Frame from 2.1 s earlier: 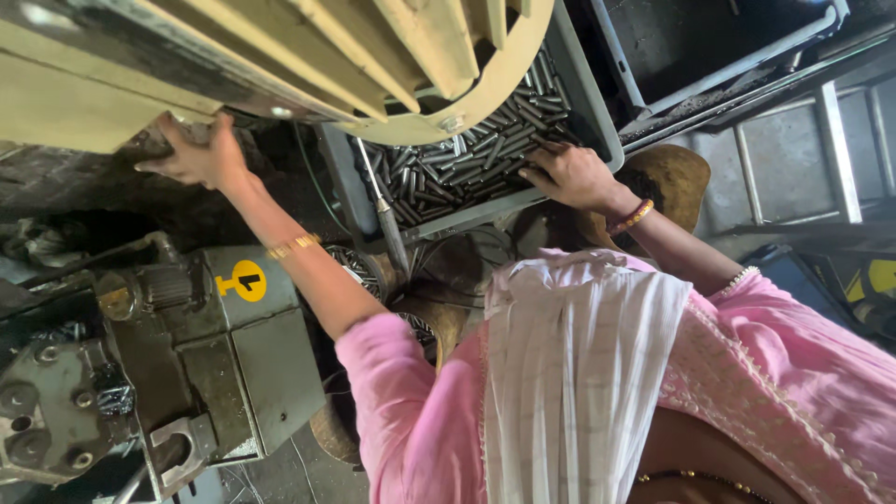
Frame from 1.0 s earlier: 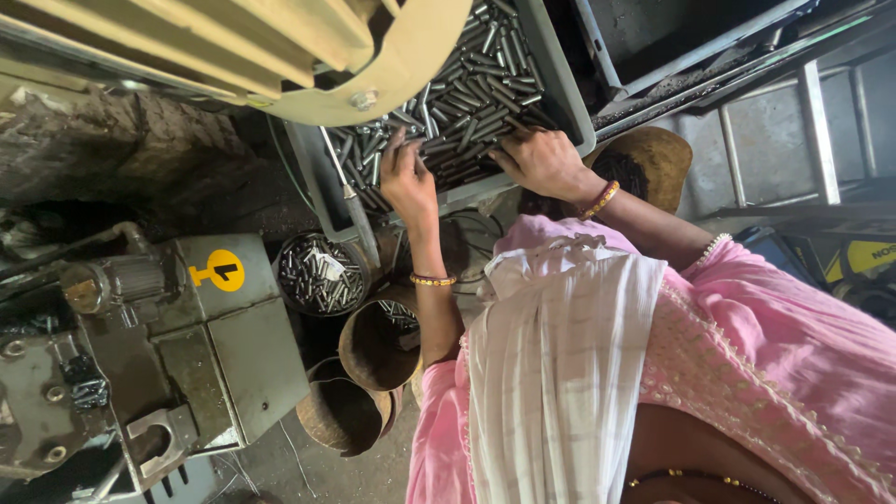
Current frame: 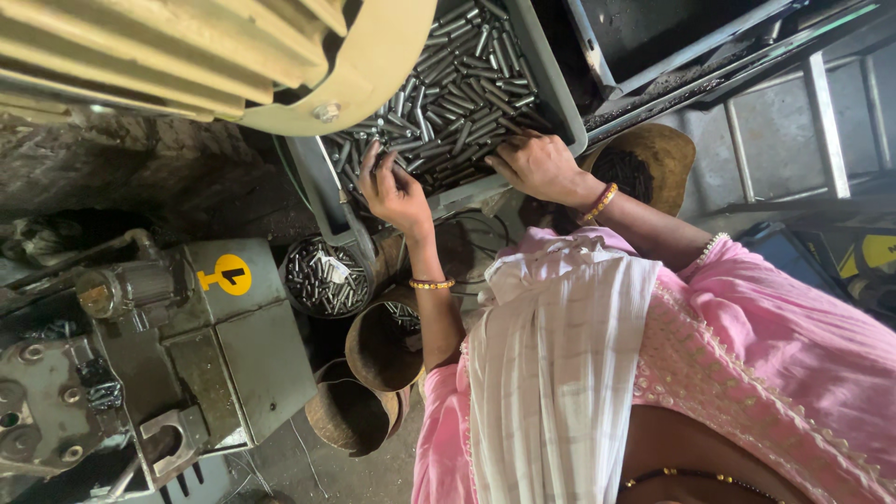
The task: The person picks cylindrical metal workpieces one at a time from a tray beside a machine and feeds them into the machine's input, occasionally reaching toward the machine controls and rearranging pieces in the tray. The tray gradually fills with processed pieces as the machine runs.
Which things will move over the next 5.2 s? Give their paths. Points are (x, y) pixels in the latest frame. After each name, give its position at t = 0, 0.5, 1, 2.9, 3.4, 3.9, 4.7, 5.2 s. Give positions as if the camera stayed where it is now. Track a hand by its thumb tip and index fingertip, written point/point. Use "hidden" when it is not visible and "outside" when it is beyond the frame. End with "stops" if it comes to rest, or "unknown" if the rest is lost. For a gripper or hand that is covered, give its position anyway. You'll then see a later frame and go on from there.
screwdriver with grey handle: (344, 199) (344, 199) (344, 199) (344, 199) (344, 199) (344, 199) (344, 126) (354, 145)
cylindrical steel pin: (398, 182) (396, 179) outside hidden hidden hidden hidden hidden
left hand: (392, 165)/(394, 151) (390, 160)/(388, 147) outside (420, 166)/(418, 165) (401, 229)/(386, 231) (387, 232)/(321, 227) (363, 108)/(348, 121) (379, 143)/(355, 145)
right hand: (490, 164)/(509, 158) (488, 155)/(500, 146) outside (362, 16)/(348, 3) unknown

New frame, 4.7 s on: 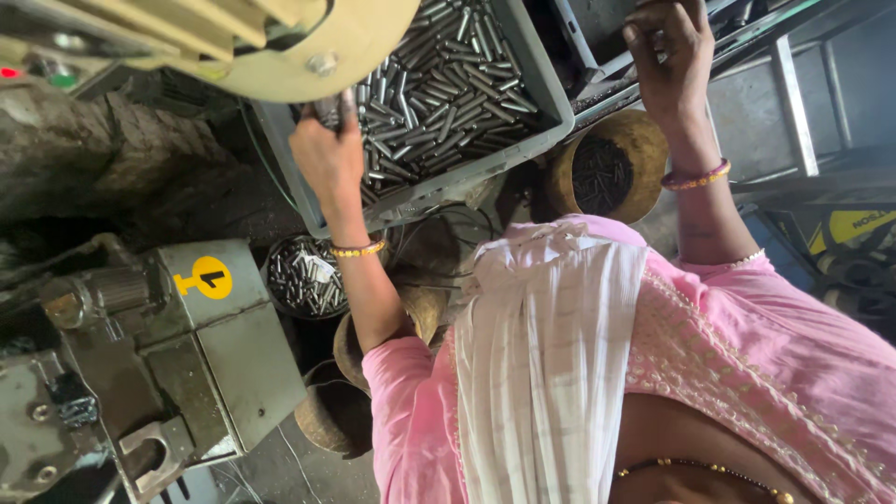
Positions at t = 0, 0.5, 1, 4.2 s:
screwdriver with grey handle: (326, 111) (337, 130) (320, 192) (320, 192)
left hand: (346, 92)/(329, 108) (363, 129)/(338, 133) (367, 221)/(310, 208) (396, 153)/(378, 149)
right hand: (632, 34)/(637, 29) (503, 49)/(505, 31) (397, 49)/(380, 42) outside

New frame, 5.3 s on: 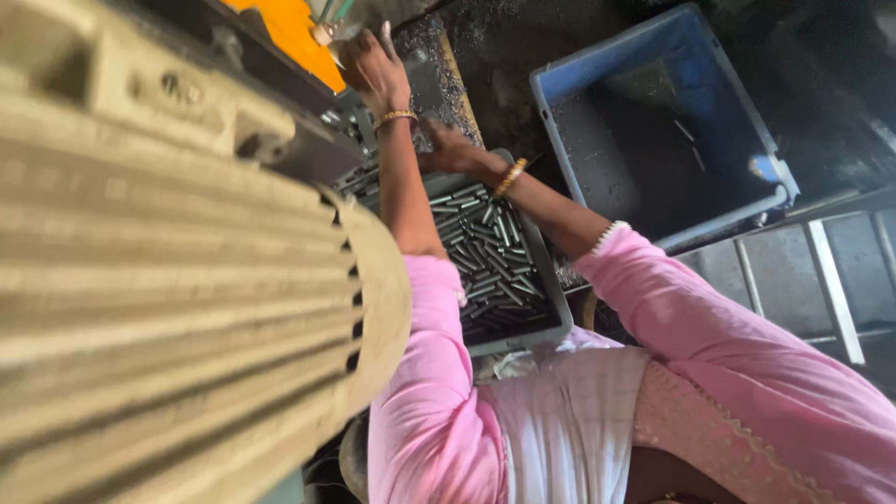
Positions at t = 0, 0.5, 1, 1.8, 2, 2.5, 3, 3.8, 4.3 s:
cylindrical steel pin: hidden hidden hidden hidden (403, 308) (398, 317) (395, 320) (394, 320) (423, 287)
left hand: outside (350, 321)/(350, 321) (214, 232)/(182, 262) (426, 305)/(411, 293) (415, 298)/(401, 289) (403, 303)/(394, 302) (401, 304)/(391, 303) (399, 305)/(387, 305) (434, 266)/(415, 252)
right hand: (395, 158)/(389, 107) (494, 311)/(494, 279) (498, 306)/(503, 288) (496, 306)/(503, 290) (496, 307)/(503, 293) (496, 308)/(504, 297) (497, 308)/(507, 301) (497, 314)/(505, 307) (463, 230)/(468, 219)

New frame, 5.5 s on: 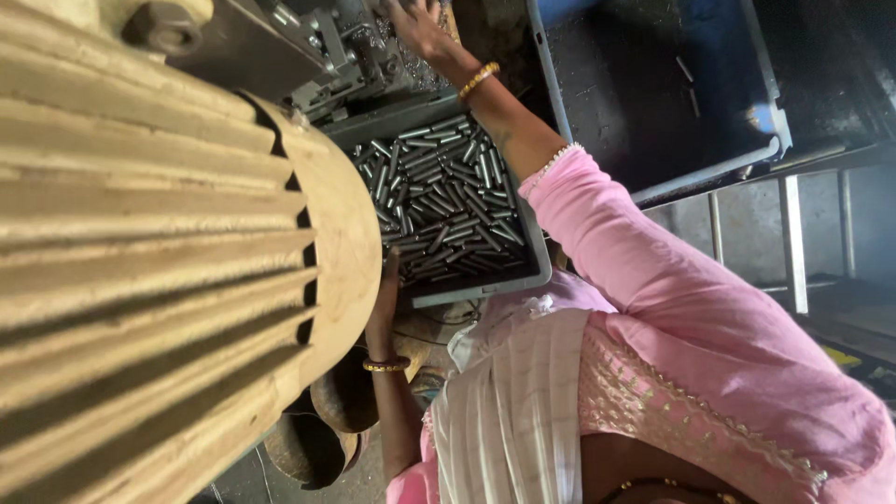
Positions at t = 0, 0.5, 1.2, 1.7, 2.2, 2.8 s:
left hand: (395, 249)/(375, 239) (396, 252)/(379, 242) (405, 252)/(390, 246) (408, 249)/(396, 247) (409, 251)/(402, 245) (407, 251)/(398, 252)

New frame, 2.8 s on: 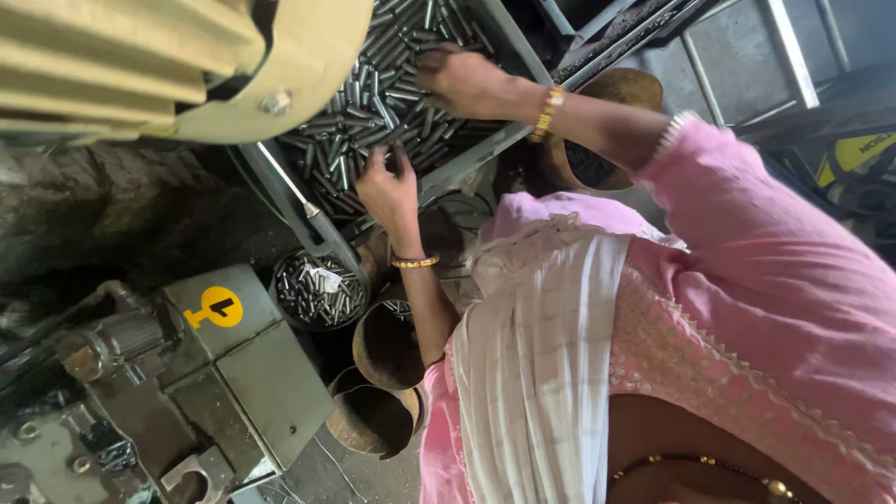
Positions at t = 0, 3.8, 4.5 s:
left hand: (400, 143)/(391, 152) (395, 43)/(388, 52) outside
right hand: (426, 102)/(418, 78) outside outside

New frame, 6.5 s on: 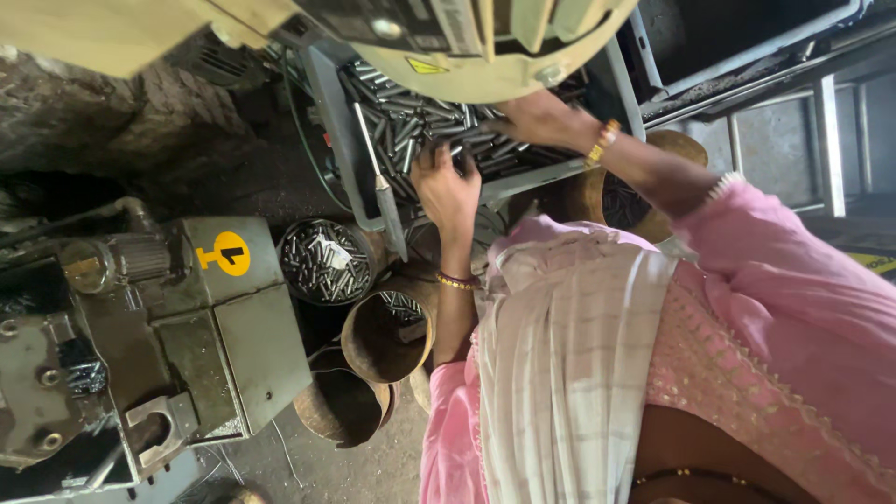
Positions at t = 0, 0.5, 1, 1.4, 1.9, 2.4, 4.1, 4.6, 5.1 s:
cylindrical steel pin: hidden (470, 108) (535, 144) (532, 147) (531, 141) outside hidden hidden hidden
left hand: (464, 152)/(446, 144) (457, 146)/(440, 147) (454, 147)/(441, 149) (451, 153)/(448, 158) (447, 157)/(444, 160) (517, 7)/outside (457, 148)/(437, 155) (463, 145)/(449, 141) (470, 141)/(455, 133)
right hand: (481, 128)/(475, 98) (460, 119)/(452, 85) (532, 154)/(536, 134) (531, 154)/(537, 138) (533, 151)/(535, 133) outside unknown

